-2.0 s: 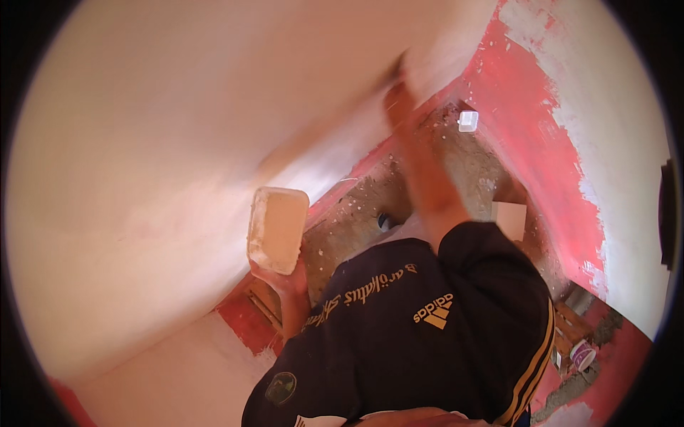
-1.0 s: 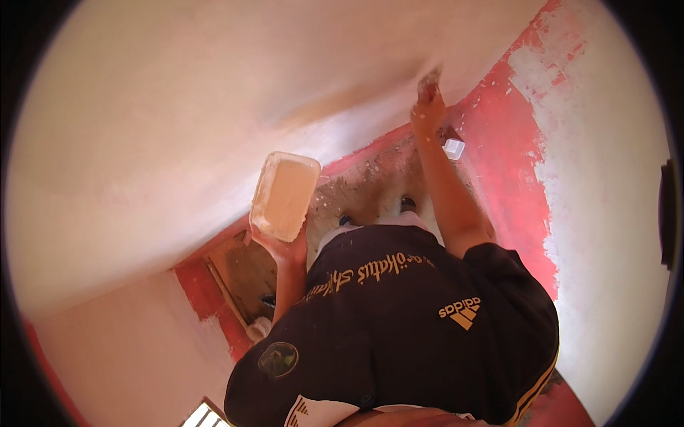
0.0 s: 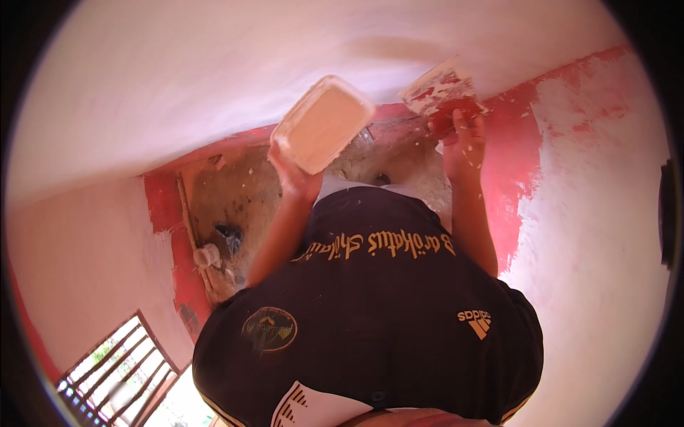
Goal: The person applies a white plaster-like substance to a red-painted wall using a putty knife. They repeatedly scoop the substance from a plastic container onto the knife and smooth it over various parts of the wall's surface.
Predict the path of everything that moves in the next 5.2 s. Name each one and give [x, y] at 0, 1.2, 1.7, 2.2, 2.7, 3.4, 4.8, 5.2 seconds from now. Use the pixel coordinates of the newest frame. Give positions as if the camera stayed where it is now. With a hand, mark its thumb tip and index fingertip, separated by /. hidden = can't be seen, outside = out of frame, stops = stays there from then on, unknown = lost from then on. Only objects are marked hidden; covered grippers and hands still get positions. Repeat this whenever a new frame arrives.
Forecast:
rectangular plastic container of plaster: [323, 124] [154, 243] [155, 238] [153, 231] [154, 240] [152, 254] [151, 263] [151, 266]
red putty knife: [444, 96] [175, 227] [183, 203] [180, 196] [180, 211] [166, 254] [169, 257] [142, 276]
left hand: [312, 136]/[303, 114] [141, 254]/[148, 236] [142, 253]/[148, 234] [139, 247]/[146, 227] [139, 253]/[146, 234] [139, 264]/[145, 247] [137, 272]/[142, 254] [137, 272]/[142, 255]
right hand: [457, 115]/[457, 105] [188, 241]/[178, 231] [197, 218]/[190, 210] [196, 211]/[184, 204] [191, 230]/[187, 220] [177, 271]/[178, 265] [183, 270]/[167, 257] [143, 276]/[129, 271]

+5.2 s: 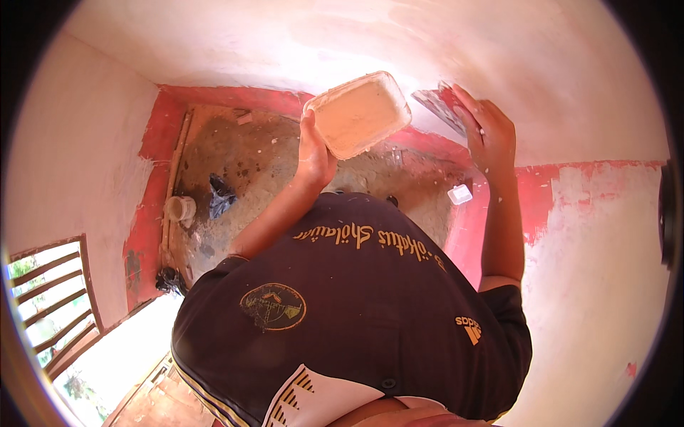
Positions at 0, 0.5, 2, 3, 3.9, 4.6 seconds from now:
rectangular plastic container of plaster: [357, 115] [357, 121] [337, 118] [339, 114] [441, 104] [561, 135]
red putty knife: [445, 109] [413, 117] [366, 120] [367, 123] [495, 130] [538, 176]
left hand: [305, 108]/[329, 95] [308, 108]/[334, 96] [309, 113]/[339, 99] [319, 111]/[341, 96] [411, 87]/[430, 89] [562, 135]/[559, 126]
right hand: [465, 110]/[460, 85] [422, 109]/[404, 93] [370, 99]/[360, 84] [367, 102]/[361, 90] [506, 141]/[505, 131] [538, 179]/[537, 178]

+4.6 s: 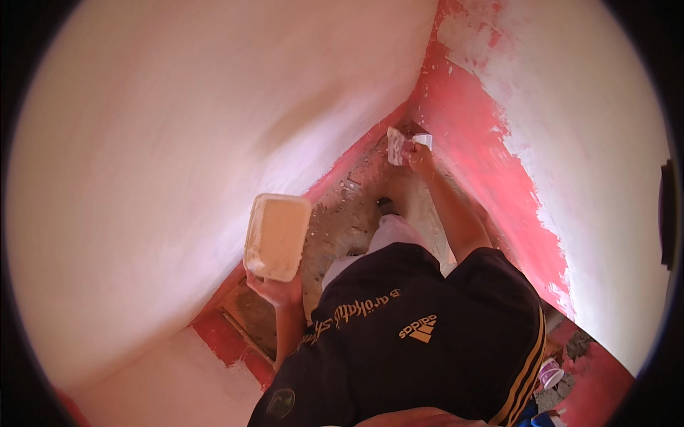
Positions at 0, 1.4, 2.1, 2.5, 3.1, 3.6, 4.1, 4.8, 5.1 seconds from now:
rectangular plastic container of plaster: [278, 236] [325, 114] [344, 94] [354, 76] [351, 77] [344, 96] [354, 86] [349, 78] [345, 85]
red putty knife: [399, 147] [413, 67] [425, 48] [422, 60] [426, 48] [420, 62] [395, 85] [425, 55] [361, 96]
left hand: [268, 260]/[261, 243] [300, 120]/[308, 109] [325, 93]/[329, 89] [340, 75]/[345, 71] [339, 74]/[341, 74] [339, 90]/[327, 98] [348, 82]/[339, 89] [352, 77]/[333, 81] [358, 83]/[325, 90]
right hand: [403, 151]/[402, 148] [403, 69]/[404, 67] [421, 56]/[424, 55] [416, 60]/[418, 59] [418, 60]/[420, 58] [413, 63]/[412, 64] [393, 87]/[392, 88] [417, 60]/[418, 62] [366, 98]/[365, 92]

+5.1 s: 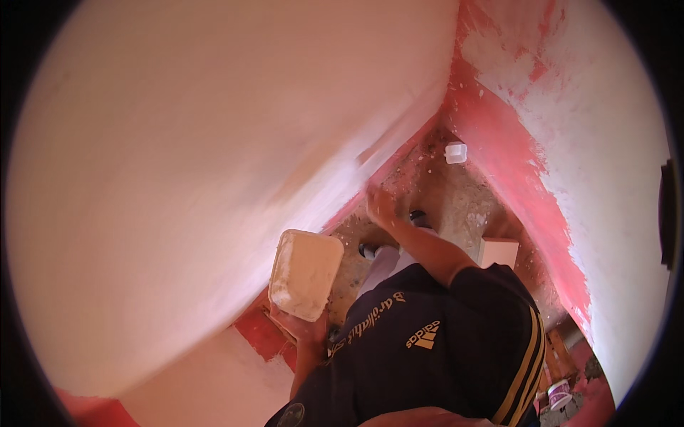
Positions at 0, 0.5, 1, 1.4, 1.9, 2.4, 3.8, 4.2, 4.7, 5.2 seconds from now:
rectangular plastic container of plaster: [306, 273] [284, 303] [262, 358] [239, 370] [240, 382] [247, 397] [251, 401] stops
red putty knife: [364, 179] [377, 169] [386, 191] [282, 317] [235, 387] [238, 402] [245, 406] [248, 407] stops
left hand: [314, 287]/[288, 271] [278, 333]/[273, 304] [247, 373]/[252, 356] [232, 381]/[234, 367] [233, 387]/[235, 375] [238, 397]/[238, 390] [243, 402]/[242, 394] [245, 401]/[244, 394] stops
right hand: [370, 184]/[370, 172] [367, 185]/[372, 182] [365, 202]/[369, 195] [286, 322]/[288, 315] [237, 391]/[227, 386] [238, 400]/[234, 401] [244, 404]/[242, 405] [246, 405]/[244, 406] stops

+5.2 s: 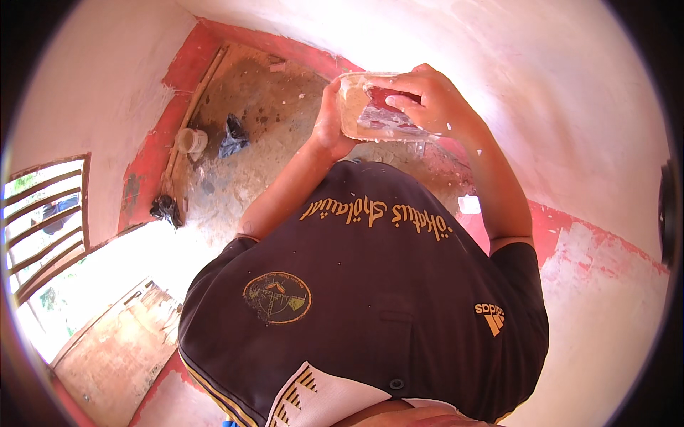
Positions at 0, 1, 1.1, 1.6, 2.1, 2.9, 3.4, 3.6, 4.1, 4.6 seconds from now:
rectangular plastic container of plaster: [376, 109] [393, 126] [400, 133] [421, 145] [502, 192] [532, 222] [512, 220] [488, 207] [290, 120] [209, 45]
red putty knife: [391, 111] [415, 121] [419, 128] [440, 149] [514, 197] [542, 217] [545, 212] [527, 203] [348, 84] [229, 28]
left hand: [338, 77]/[379, 78] [355, 93]/[390, 94] [362, 99]/[396, 99] [384, 111]/[417, 112] [488, 159]/[506, 163] [524, 200]/[533, 197] [495, 205]/[506, 194] [464, 196]/[479, 182] [241, 117]/[272, 102] [181, 42]/[206, 33]
right hand: [394, 97]/[372, 83] [416, 109]/[401, 89] [420, 119]/[405, 102] [443, 138]/[427, 121] [516, 188]/[507, 175] [549, 207]/[544, 193] [561, 204]/[562, 186] [543, 198]/[543, 183] [371, 88]/[379, 79] [237, 24]/[247, 13]

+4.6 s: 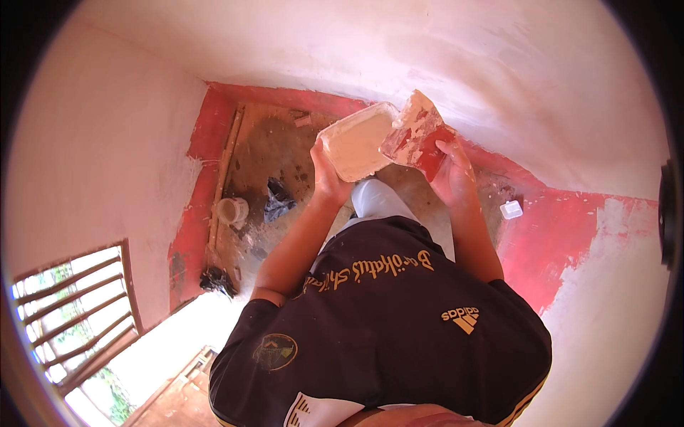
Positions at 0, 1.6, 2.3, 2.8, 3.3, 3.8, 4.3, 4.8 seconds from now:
rectangular plastic container of plaster: [360, 142] [322, 30] [312, 31] [326, 29] [343, 20] [352, 21] [334, 24] [320, 23]
red putty knife: [418, 136] [481, 89] [462, 69] [483, 79] [504, 94] [492, 93] [486, 93] [469, 82]
left hand: [319, 136]/[343, 123] [302, 8]/[318, 16] [290, 9]/[307, 17] [306, 8]/[322, 16] outside/[335, 6] outside/[346, 5] outside/[329, 9] outside/[315, 8]
right hand: [437, 138]/[433, 119] [467, 82]/[479, 86] [450, 72]/[463, 75] [462, 74]/[474, 80] [479, 83]/[476, 86] [480, 81]/[478, 84] [471, 84]/[470, 87] [462, 82]/[457, 83]

